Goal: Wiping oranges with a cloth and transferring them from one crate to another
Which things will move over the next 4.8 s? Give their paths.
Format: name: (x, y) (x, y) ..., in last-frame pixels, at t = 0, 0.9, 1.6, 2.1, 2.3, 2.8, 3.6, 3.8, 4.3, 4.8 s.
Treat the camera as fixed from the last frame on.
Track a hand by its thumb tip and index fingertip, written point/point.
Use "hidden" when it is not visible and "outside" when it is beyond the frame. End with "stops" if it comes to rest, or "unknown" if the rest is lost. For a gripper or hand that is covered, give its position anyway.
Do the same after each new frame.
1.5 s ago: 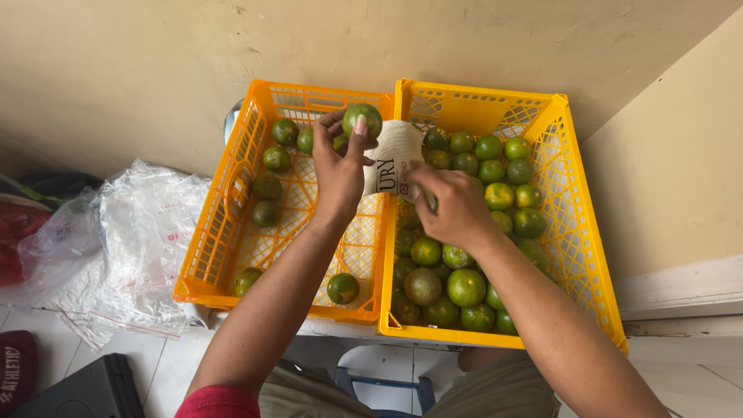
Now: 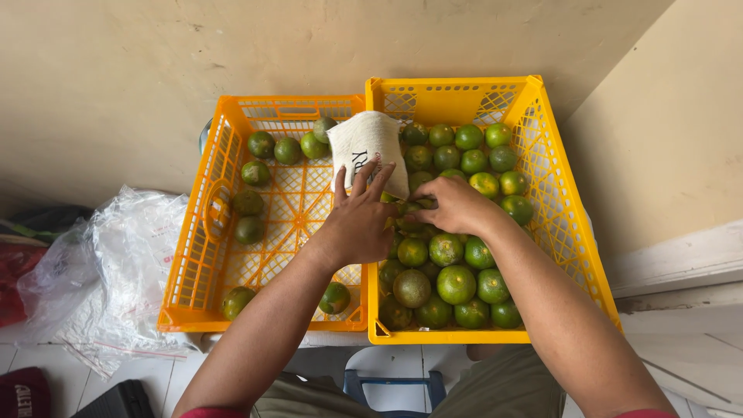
white printed cloth: (367, 151) (354, 136) (363, 155) (363, 155) (363, 155) (373, 144) (428, 153) (421, 135) (422, 182) (416, 191)
green orange: (250, 230) hidden hidden hidden hidden hidden (408, 135) (402, 141) (404, 146) (401, 151)
green orange: (247, 203) hidden (247, 210) (255, 216) (261, 213) (278, 202) stops
left hand: (390, 237)/(395, 222) (266, 227)/(268, 209) (254, 228)/(244, 200) (254, 234)/(246, 220) (266, 234)/(247, 218) (282, 219)/(263, 194) (394, 138)/(405, 119) (396, 146)/(405, 119) (391, 152)/(403, 125) (395, 159)/(403, 141)
right hand: (403, 216)/(407, 201) (309, 184)/(309, 174) (273, 215)/(243, 189) (273, 222)/(251, 205) (272, 229)/(264, 202) (320, 211)/(310, 153) (458, 129)/(434, 118) (419, 161)/(422, 117) (430, 152)/(425, 121) (431, 160)/(418, 123)

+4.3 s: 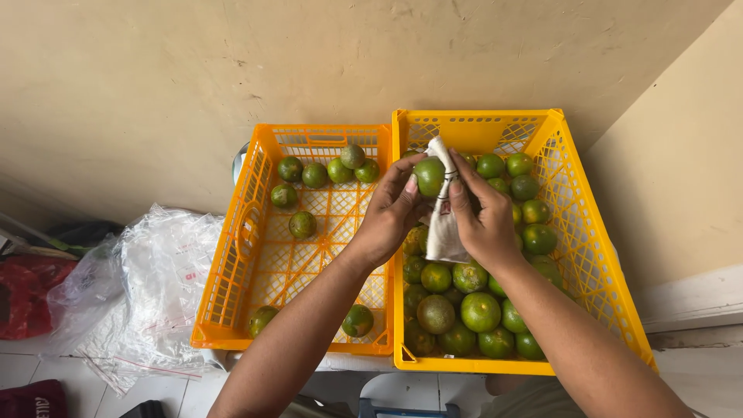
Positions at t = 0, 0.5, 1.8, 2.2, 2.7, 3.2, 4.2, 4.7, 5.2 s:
white printed cloth: (443, 209) (438, 218) (442, 220) (438, 227) (437, 230) (433, 229) (434, 217) (432, 228) (431, 227)
left hand: (416, 181)/(426, 156) (419, 187)/(426, 170) (415, 184)/(425, 171) (426, 191)/(425, 159) (415, 185)/(426, 163) (423, 185)/(429, 158) (422, 190)/(420, 161) stops
right hand: (454, 182)/(449, 153) (455, 189)/(443, 155) (464, 185)/(444, 149) (456, 190)/(450, 154) (449, 199)/(441, 163) (448, 199)/(448, 162) (437, 206)/(435, 172) (439, 205)/(441, 171) (438, 202)/(439, 163)

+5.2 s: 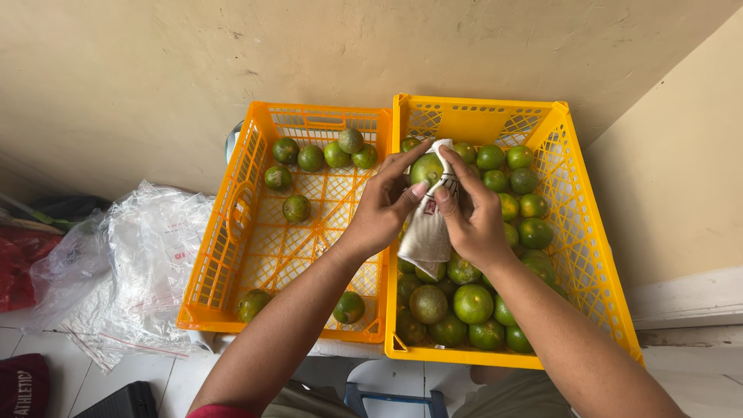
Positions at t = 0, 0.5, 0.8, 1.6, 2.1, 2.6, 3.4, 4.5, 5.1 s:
left hand: (421, 182)/(424, 141) (416, 172)/(425, 143) (407, 162)/(416, 144) (425, 183)/(429, 149) (398, 164)/(412, 150) (406, 164)/(422, 151) (415, 173)/(432, 151) (416, 174)/(420, 156) (435, 189)/(431, 154)
right hand: (438, 190)/(442, 149) (438, 194)/(445, 153) (430, 198)/(433, 161) (444, 187)/(442, 150) (423, 198)/(420, 161) (430, 192)/(432, 149) (462, 179)/(449, 151) (427, 195)/(428, 152) (456, 184)/(445, 145)

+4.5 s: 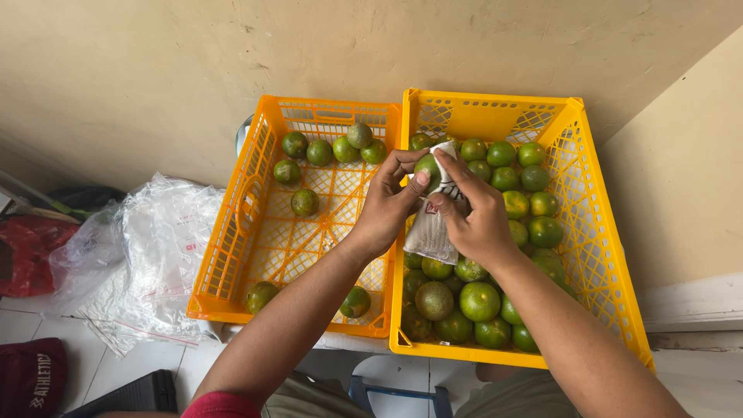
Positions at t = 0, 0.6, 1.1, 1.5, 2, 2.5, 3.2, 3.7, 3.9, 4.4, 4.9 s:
white printed cloth: (433, 215) (441, 211) (438, 214) (436, 212) (439, 198) (447, 192) (452, 197) (440, 186) (480, 162) (396, 170) (384, 177)
green orange: (428, 173) (438, 173) (434, 169) (430, 168) (425, 165) (436, 175) (441, 173) (398, 140) (373, 129) (352, 129) (402, 144)
left hand: (425, 170)/(429, 152) (444, 185)/(439, 150) (436, 176)/(439, 141) (419, 162)/(424, 145) (410, 159)/(419, 141) (438, 182)/(434, 155) (440, 183)/(436, 148) (394, 145)/(385, 117) (371, 137)/(359, 112) (347, 133)/(332, 115) (402, 153)/(387, 127)
right hand: (435, 192)/(436, 148) (464, 181)/(454, 141) (452, 187)/(450, 144) (445, 192)/(442, 149) (447, 183)/(446, 141) (461, 182)/(450, 147) (465, 172)/(448, 135) (459, 179)/(446, 165) (512, 148)/(518, 147) (409, 188)/(399, 184) (442, 165)/(433, 154)

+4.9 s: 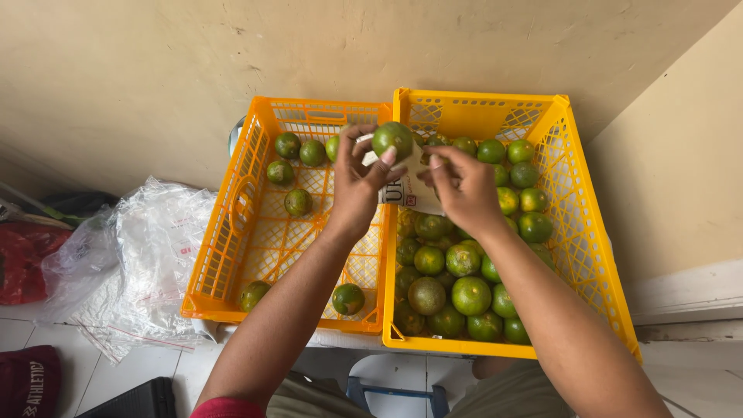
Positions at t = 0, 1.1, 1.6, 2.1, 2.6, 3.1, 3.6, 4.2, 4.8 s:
white printed cloth: (409, 186) (409, 186) (409, 186) (409, 186) (409, 186) (409, 186) (409, 186) (409, 173) (429, 197)
green orange: (392, 142) (464, 200) hidden hidden hidden hidden hidden hidden hidden
green orange: (279, 172) (279, 172) (279, 172) (279, 172) (279, 172) (306, 190) (310, 167) (335, 158) (420, 167)
left hand: (392, 151)/(377, 125) (428, 212)/(430, 198) (310, 191)/(310, 169) (285, 203)/(270, 172) (299, 219)/(286, 203) (309, 229)/(280, 195) (311, 192)/(300, 148) (315, 167)/(327, 142) (414, 172)/(424, 151)
right hand: (431, 162)/(423, 151) (445, 209)/(447, 187) (390, 202)/(375, 187) (301, 204)/(282, 169) (294, 194)/(267, 168) (310, 197)/(288, 181) (286, 176)/(301, 162) (437, 149)/(448, 144) (445, 156)/(432, 150)

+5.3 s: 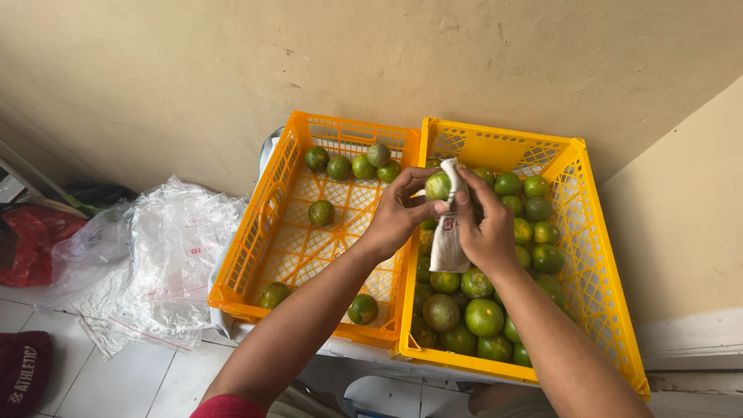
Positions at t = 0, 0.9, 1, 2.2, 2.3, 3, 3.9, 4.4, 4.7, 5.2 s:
white printed cloth: (448, 226) (453, 222) (451, 223) (448, 228) (448, 228) (434, 220) (438, 211) (437, 216) (445, 233) (443, 226)
left hand: (445, 203)/(439, 173) (438, 190)/(436, 167) (450, 201)/(445, 171) (447, 198)/(445, 165) (445, 196)/(443, 166) (433, 189)/(429, 169) (424, 183)/(434, 174) (432, 191)/(426, 165) (450, 208)/(445, 172) (444, 204)/(428, 166)
right hand: (459, 193)/(457, 169) (457, 197)/(457, 168) (460, 196)/(460, 171) (470, 191)/(461, 179) (473, 190)/(462, 178) (445, 198)/(448, 168) (435, 203)/(430, 179) (441, 201)/(439, 171) (478, 193)/(459, 163) (467, 192)/(457, 162)

